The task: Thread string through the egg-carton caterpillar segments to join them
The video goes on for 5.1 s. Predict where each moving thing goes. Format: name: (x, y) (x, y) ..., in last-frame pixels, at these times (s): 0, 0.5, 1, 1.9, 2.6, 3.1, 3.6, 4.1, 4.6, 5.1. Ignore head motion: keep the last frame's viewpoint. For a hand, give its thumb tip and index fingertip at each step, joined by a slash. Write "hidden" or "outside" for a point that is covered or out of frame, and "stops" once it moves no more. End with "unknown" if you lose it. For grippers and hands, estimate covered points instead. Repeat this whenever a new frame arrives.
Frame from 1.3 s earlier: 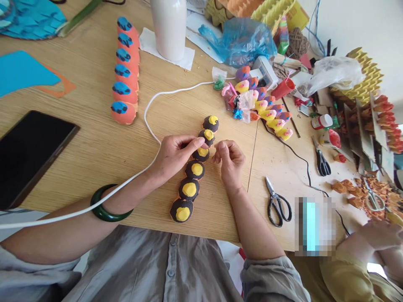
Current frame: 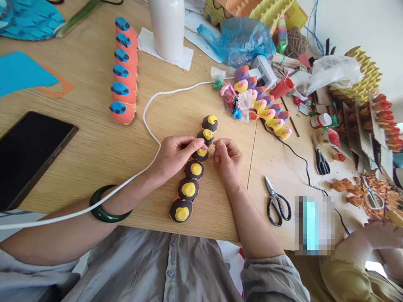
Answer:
right hand: (221, 139)/(215, 151) (220, 138)/(214, 152) (219, 140)/(212, 157) (213, 142)/(213, 148) (217, 140)/(214, 151) (217, 141)/(209, 153) (211, 142)/(209, 155) (211, 142)/(209, 154) (214, 141)/(212, 153) (211, 143)/(208, 152)

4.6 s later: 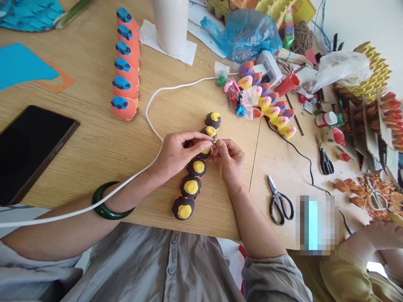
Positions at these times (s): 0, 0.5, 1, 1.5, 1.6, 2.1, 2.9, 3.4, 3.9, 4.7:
right hand: (218, 139)/(215, 151) (214, 140)/(212, 150) (215, 140)/(212, 149) (214, 141)/(212, 149) (215, 141)/(212, 149) (214, 141)/(212, 149) (213, 144)/(214, 140) (213, 146)/(212, 143) (210, 144)/(210, 145) (215, 140)/(214, 143)

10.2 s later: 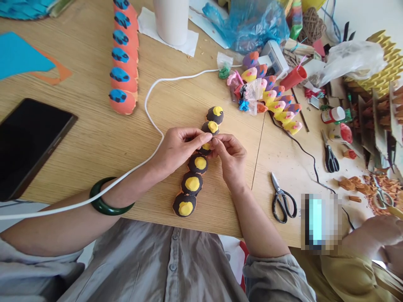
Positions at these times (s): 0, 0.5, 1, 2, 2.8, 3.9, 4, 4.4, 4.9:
small thin dark strand of craft material: (212, 138) (212, 137) (213, 137) (214, 137) (212, 137) (206, 117) (211, 113) (212, 110) (214, 110)
left hand: (213, 135)/(211, 144) (213, 133)/(208, 145) (212, 134)/(212, 142) (213, 134)/(212, 140) (213, 135)/(211, 139) (208, 118)/(205, 123) (211, 113)/(209, 117) (213, 111)/(211, 113) (214, 111)/(212, 114)
right hand: (213, 138)/(213, 141) (213, 137)/(212, 143) (214, 136)/(214, 143) (215, 135)/(215, 143) (214, 136)/(213, 142) (232, 129)/(225, 136) (230, 129)/(223, 136) (228, 131)/(223, 132) (227, 132)/(223, 133)

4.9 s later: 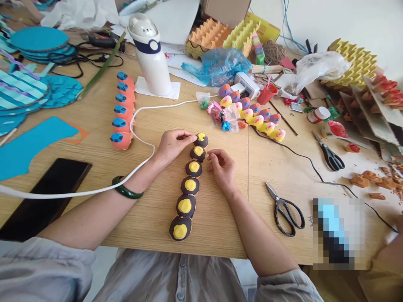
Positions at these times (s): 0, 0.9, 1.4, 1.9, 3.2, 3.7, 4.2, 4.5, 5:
small thin dark strand of craft material: (197, 137) (199, 137) (192, 145) (181, 156) (203, 163) (200, 158) (199, 159) stops
left hand: (197, 138)/(197, 139) (198, 138)/(199, 133) (192, 137)/(195, 135) (165, 131)/(195, 134) (201, 168)/(205, 162) (197, 161)/(198, 162) (196, 159)/(196, 162) (198, 162)/(201, 161) (198, 162)/(200, 163)
right hand: (210, 153)/(208, 154) (208, 157)/(206, 145) (209, 156)/(206, 148) (211, 157)/(207, 151) (201, 160)/(203, 167) (205, 159)/(203, 159) (198, 163)/(197, 161) (200, 161)/(199, 167) (199, 160)/(199, 172)

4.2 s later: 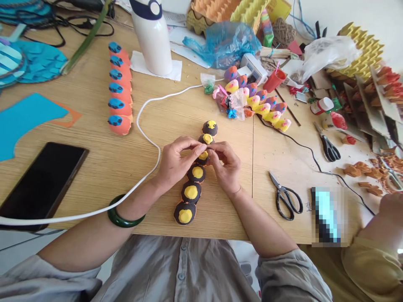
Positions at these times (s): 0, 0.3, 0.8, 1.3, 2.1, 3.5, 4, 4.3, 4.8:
small thin dark strand of craft material: (208, 147) (210, 148) (210, 149) (209, 148) (208, 149) (202, 139) (200, 140) (202, 139) (205, 143)
left hand: (206, 147)/(205, 150) (208, 150)/(211, 148) (207, 149)/(209, 151) (207, 148)/(208, 148) (207, 149)/(208, 150) (203, 139)/(201, 140) (196, 141)/(199, 139) (199, 141)/(201, 141) (203, 145)/(205, 144)
right hand: (208, 151)/(205, 149) (210, 148)/(207, 155) (211, 147)/(207, 160) (211, 146)/(207, 157) (209, 146)/(208, 156) (218, 139)/(215, 150) (217, 139)/(215, 150) (214, 141)/(215, 151) (216, 140)/(215, 155)

